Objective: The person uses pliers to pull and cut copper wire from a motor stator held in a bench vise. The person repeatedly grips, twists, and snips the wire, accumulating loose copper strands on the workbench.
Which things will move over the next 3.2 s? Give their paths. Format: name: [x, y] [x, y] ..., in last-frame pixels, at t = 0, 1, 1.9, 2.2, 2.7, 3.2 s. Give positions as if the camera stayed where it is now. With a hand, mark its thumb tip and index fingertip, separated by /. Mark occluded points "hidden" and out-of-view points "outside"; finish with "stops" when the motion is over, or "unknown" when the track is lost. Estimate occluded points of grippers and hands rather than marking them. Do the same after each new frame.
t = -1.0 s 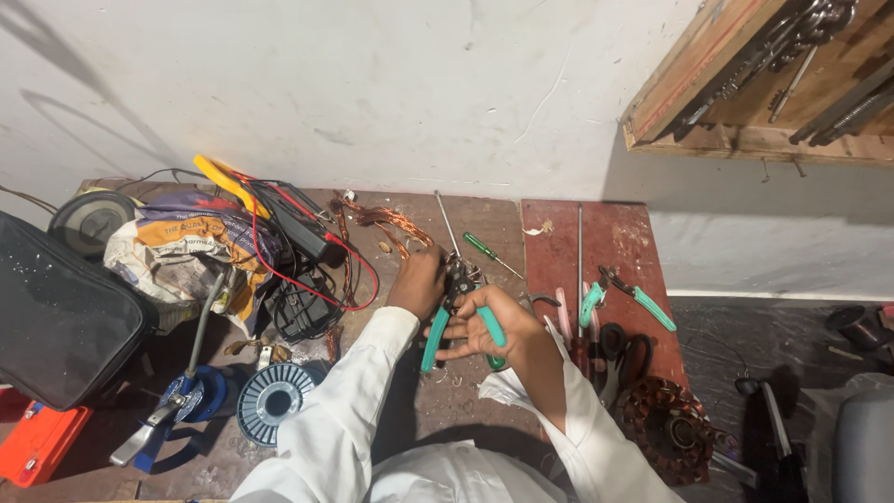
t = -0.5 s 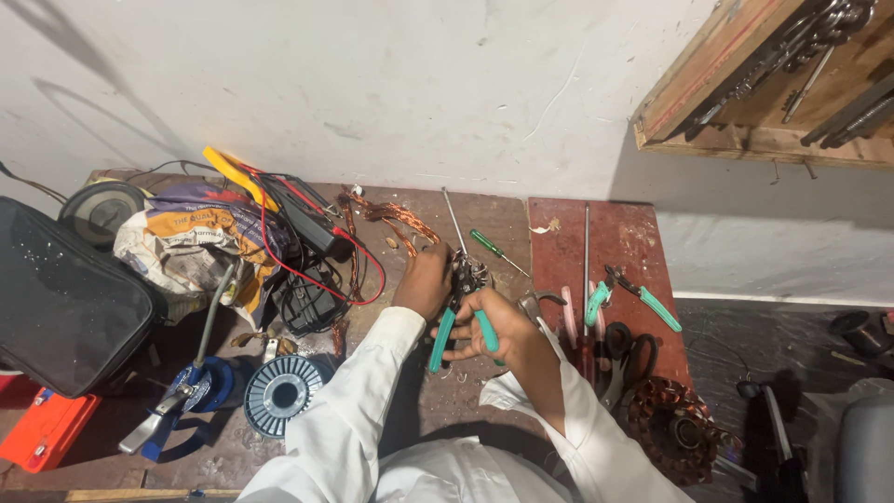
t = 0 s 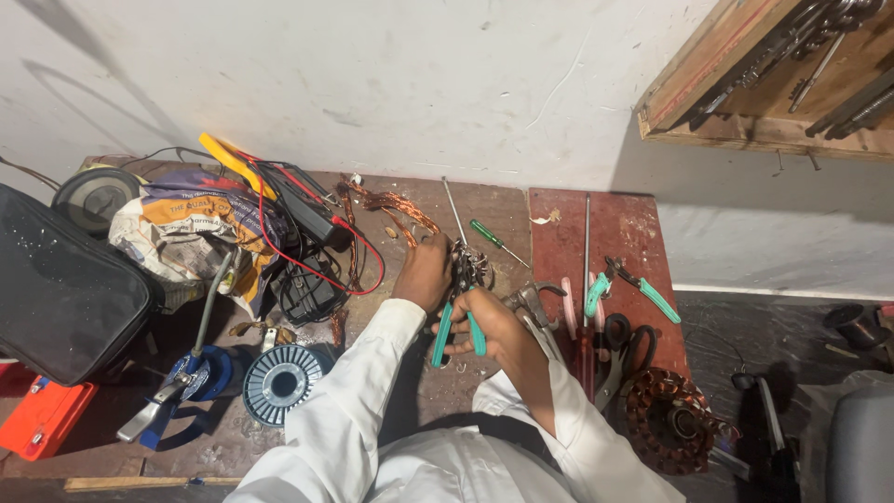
teal-handled cutting pliers: [460, 310] [455, 308] [458, 311] [459, 315] [494, 358] [504, 393]
left hand: [451, 252]/[448, 244] [451, 251]/[447, 246] [447, 259]/[447, 246] [451, 255]/[449, 246] [463, 248]/[455, 246] [471, 233]/[458, 245]
right hand: [452, 311]/[442, 311] [448, 309]/[444, 303] [447, 308]/[442, 302] [454, 320]/[449, 304] [485, 358]/[487, 324] [495, 398]/[484, 370]

